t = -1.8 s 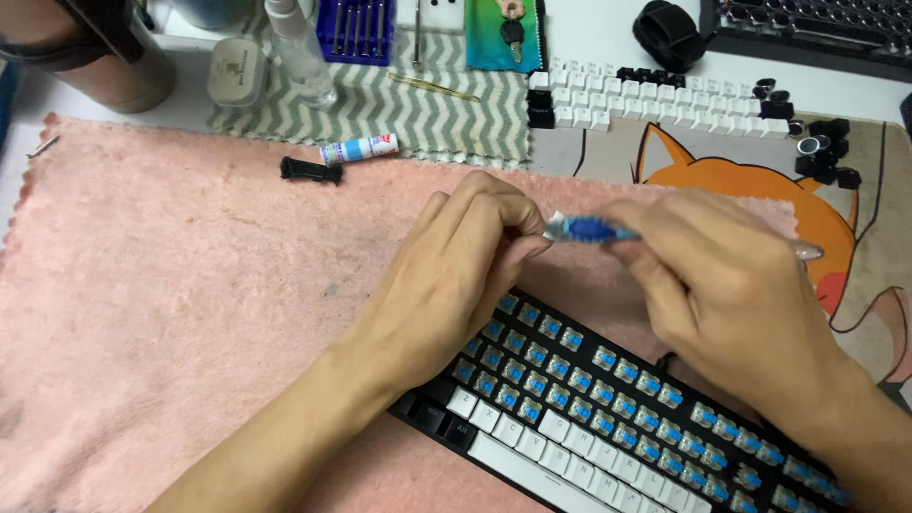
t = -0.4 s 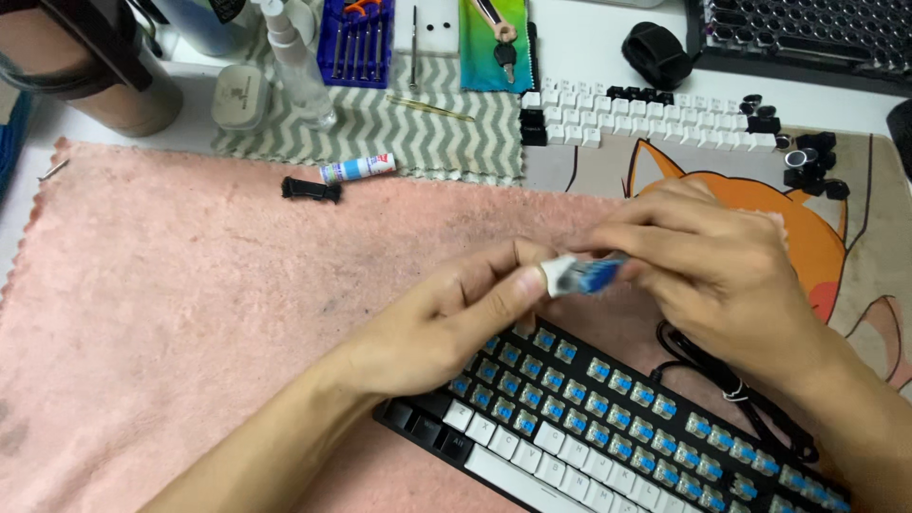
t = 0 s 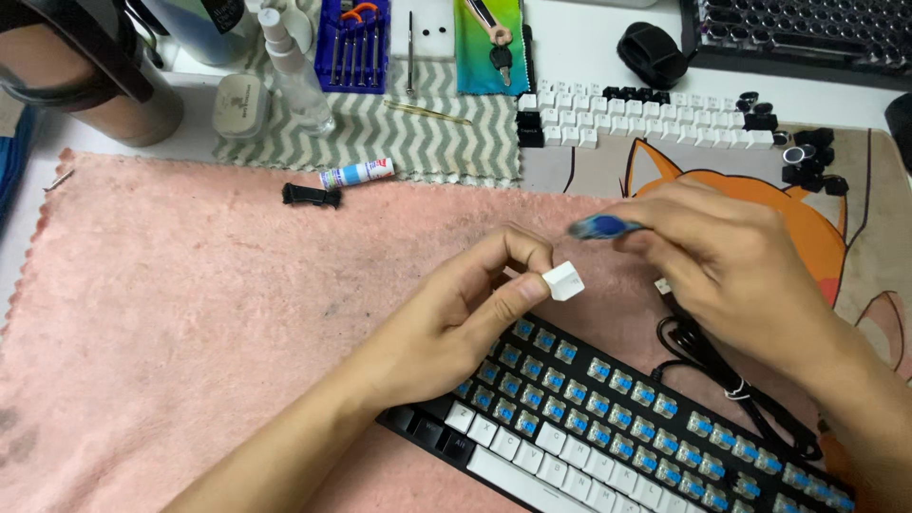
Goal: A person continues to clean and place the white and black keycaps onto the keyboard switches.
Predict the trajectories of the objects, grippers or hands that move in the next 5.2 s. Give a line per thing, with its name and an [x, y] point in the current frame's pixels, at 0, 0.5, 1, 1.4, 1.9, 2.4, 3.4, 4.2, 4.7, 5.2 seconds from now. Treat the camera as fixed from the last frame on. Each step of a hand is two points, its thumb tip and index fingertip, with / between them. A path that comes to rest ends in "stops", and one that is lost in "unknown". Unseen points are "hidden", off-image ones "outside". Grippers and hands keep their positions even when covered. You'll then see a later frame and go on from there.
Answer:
blue and grey toothbrush: [663, 225] [687, 327] [589, 448] [582, 419] [585, 412] [544, 388] [626, 149] [605, 220] [596, 246] [641, 236]
white keycap: [564, 281] [571, 295] [524, 430] [522, 432] [520, 427] [523, 427] stops
white keycap: [587, 137] [587, 137] [587, 137] [587, 137] [587, 137] [587, 137] hidden [534, 200] [522, 225] [526, 237]
left hand: [538, 280]/[548, 288] [536, 291]/[544, 282] [496, 230]/[497, 240] [509, 248]/[474, 251] [505, 245]/[473, 254] [511, 250]/[497, 245] [470, 234]/[424, 290] [513, 229]/[512, 215] [503, 241]/[495, 208] [510, 249]/[479, 222]
right hand: [628, 236]/[600, 218] [569, 326]/[573, 280] [543, 458]/[518, 425] [516, 451]/[531, 422] [517, 438]/[542, 436] [522, 421]/[558, 421] [594, 165]/[596, 137] [549, 223]/[546, 184] [524, 250]/[537, 217] [613, 234]/[590, 213]

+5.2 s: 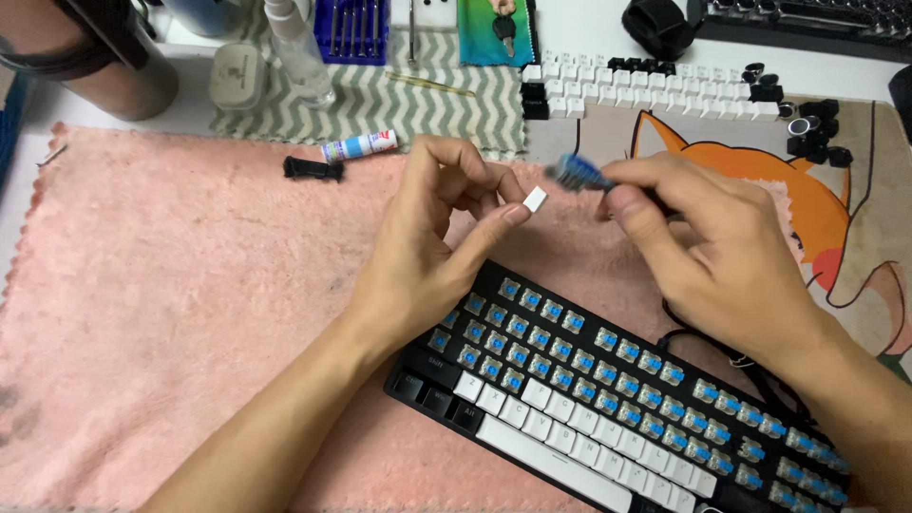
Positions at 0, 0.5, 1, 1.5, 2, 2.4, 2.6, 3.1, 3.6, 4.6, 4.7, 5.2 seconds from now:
blue and grey toothbrush: [648, 200] [666, 194] [654, 217] [679, 191] [667, 173] [644, 180] [663, 163] [637, 199] [655, 198] [581, 403] [581, 403] [624, 361]
white keycap: [534, 200] [533, 212] [545, 221] [538, 208] [529, 204] [520, 211] [526, 221] [530, 219] [542, 221] [502, 384] [502, 385] [528, 339]
left hand: [518, 213]/[487, 184] [518, 217]/[491, 199] [533, 230]/[491, 205] [523, 224]/[497, 197] [516, 224]/[499, 194] [507, 227]/[525, 177] [521, 243]/[539, 167] [528, 232]/[535, 151] [529, 232]/[533, 158] [492, 193]/[503, 168] stops
right hand: [621, 198]/[597, 178] [608, 212]/[597, 190] [617, 221]/[597, 204] [623, 204]/[615, 182] [614, 171]/[606, 159] [598, 199]/[591, 188] [617, 166]/[603, 159] [592, 206]/[572, 199] [584, 238]/[570, 177] [496, 405]/[486, 383] [495, 406]/[485, 384] [524, 366]/[512, 330]

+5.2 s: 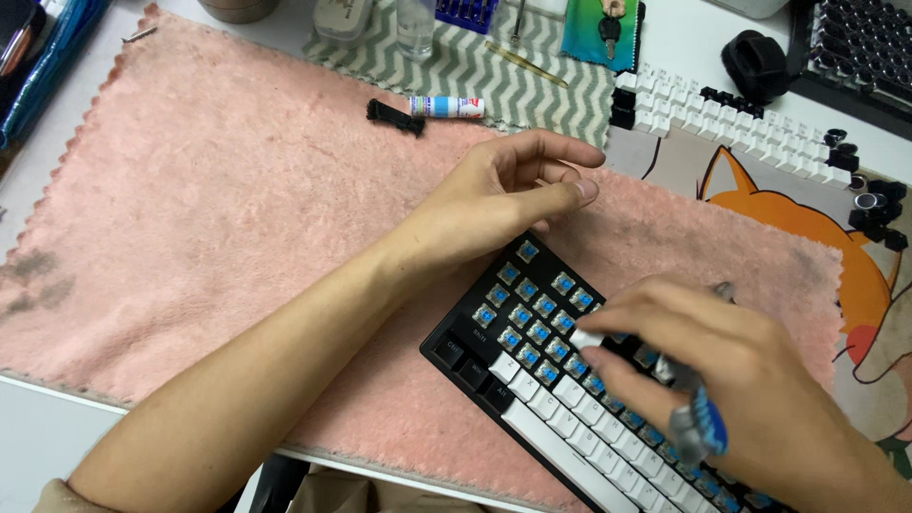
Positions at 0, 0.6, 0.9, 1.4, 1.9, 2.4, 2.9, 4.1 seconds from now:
blue and grey toothbrush: [694, 382] [652, 406] [649, 392] [785, 261] [758, 212] [759, 216] stops
white keycap: [586, 339] [556, 350] [559, 348] [566, 351] stops
left hand: [588, 191]/[602, 164] [590, 189]/[601, 164] [594, 192]/[602, 165] [597, 194]/[604, 174] [592, 201]/[598, 179] [595, 213]/[595, 190] [579, 214]/[586, 192] [581, 216]/[584, 190]
right hand: [583, 363]/[578, 326] [566, 386]/[555, 359] [561, 382]/[583, 367] [717, 246]/[708, 233] [711, 201]/[719, 193] [712, 199]/[726, 192] stops

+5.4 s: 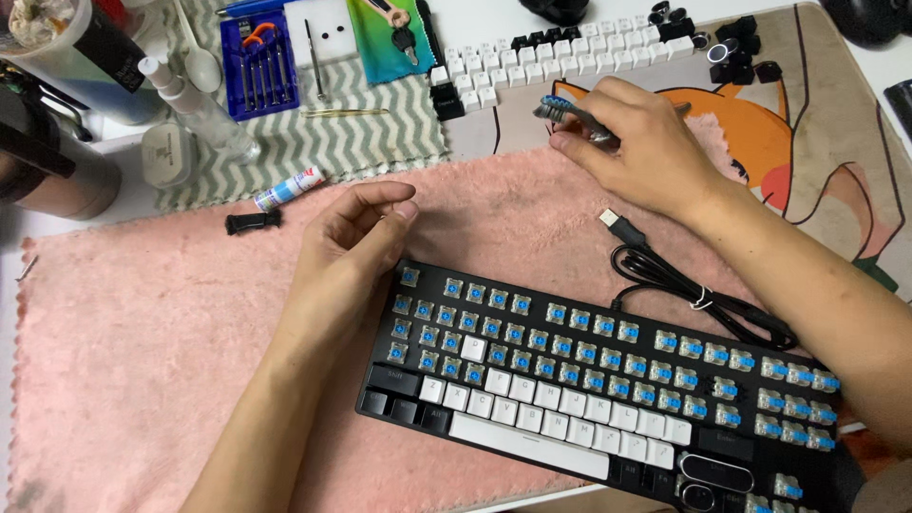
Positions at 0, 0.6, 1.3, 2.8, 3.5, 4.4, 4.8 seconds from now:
white keycap: [473, 349] [473, 349] [473, 349] [479, 352] [481, 373] [477, 379] [473, 378]
left hand: [407, 208]/[412, 195] [402, 204]/[404, 192] [409, 225]/[386, 178] [476, 359]/[479, 323] [465, 381]/[475, 372] [470, 393]/[490, 383] [433, 388]/[430, 417]

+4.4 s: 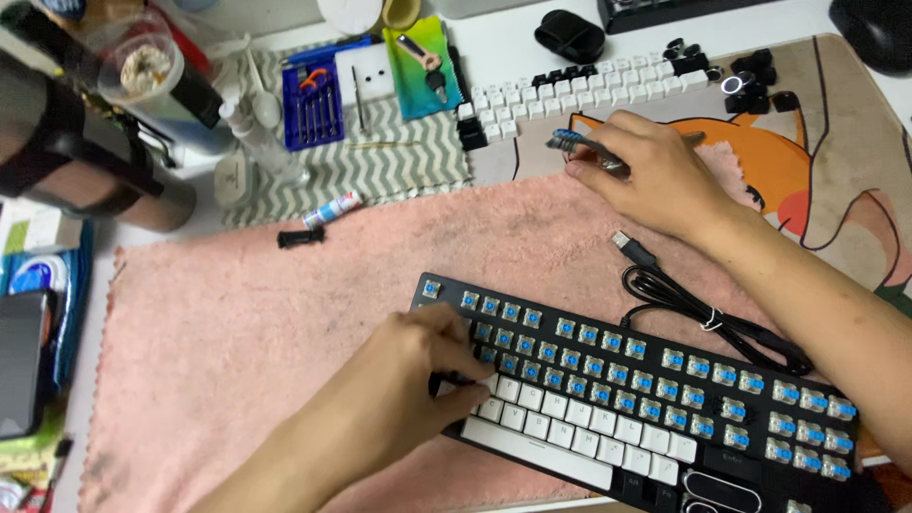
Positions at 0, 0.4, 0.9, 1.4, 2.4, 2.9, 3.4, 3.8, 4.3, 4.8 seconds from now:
blue and grey toothbrush: [613, 161] [612, 158] [551, 150] [549, 153] [544, 200] [578, 177] [584, 173] [562, 209] [557, 201] [592, 125]
white keycap: [509, 128] [509, 128] [509, 128] [503, 163] [492, 235] [492, 245] [488, 238] [498, 259] [473, 252] [442, 273]
left hand: [481, 393]/[500, 386] [448, 387]/[443, 412] [478, 428]/[489, 368] [358, 314]/[374, 299] [452, 258]/[443, 252] [448, 257]/[465, 263] [448, 256]/[465, 261] [444, 270]/[495, 262] [439, 263]/[483, 243] [414, 272]/[438, 245]
right hand: [573, 168]/[577, 153] [568, 171]/[576, 156] [522, 161]/[503, 122] [515, 165]/[506, 142] [513, 228]/[475, 205] [528, 200]/[514, 194] [528, 198]/[513, 191] [530, 228]/[493, 234] [524, 221]/[496, 219] [553, 130]/[537, 129]

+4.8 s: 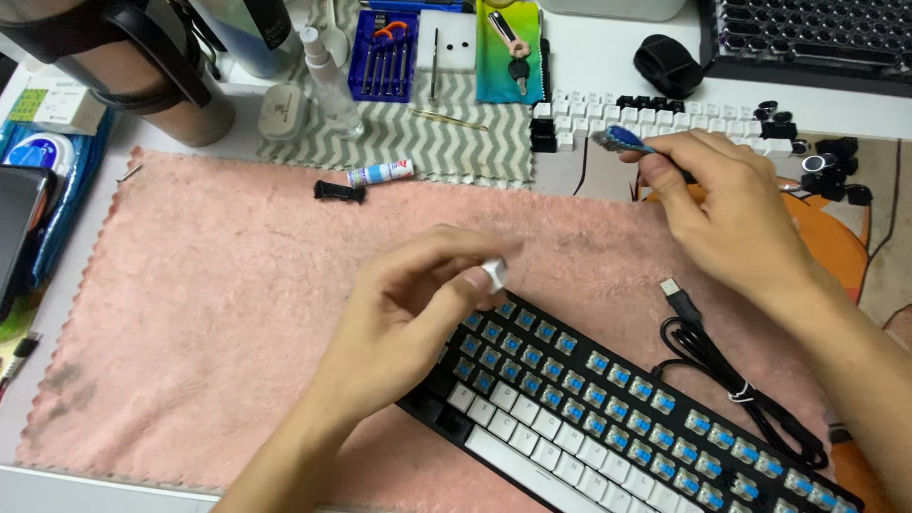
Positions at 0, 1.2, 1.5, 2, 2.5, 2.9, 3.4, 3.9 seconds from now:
blue and grey toothbrush: [691, 167] [636, 165] [637, 164] [650, 158] [679, 317] [707, 318] [776, 324] [766, 309]
white keycap: [493, 275] [492, 385] [493, 383] [520, 411] stops
white keycap: [564, 141] [564, 141] [580, 173] [593, 171] [578, 302] [604, 294] [615, 327] [612, 306]
left hand: [487, 272]/[520, 251] [479, 417]/[492, 393] [496, 425]/[481, 411] [487, 439]/[501, 399] [562, 340]/[573, 307] [589, 313]/[599, 305] [597, 333]/[588, 324] [591, 310]/[608, 329]
right hand: [648, 160]/[627, 154] [566, 182]/[571, 140] [579, 179]/[579, 148] [594, 174]/[602, 159] [595, 312]/[585, 286] [639, 327]/[622, 276] [687, 327]/[675, 272] [695, 298]/[680, 264]

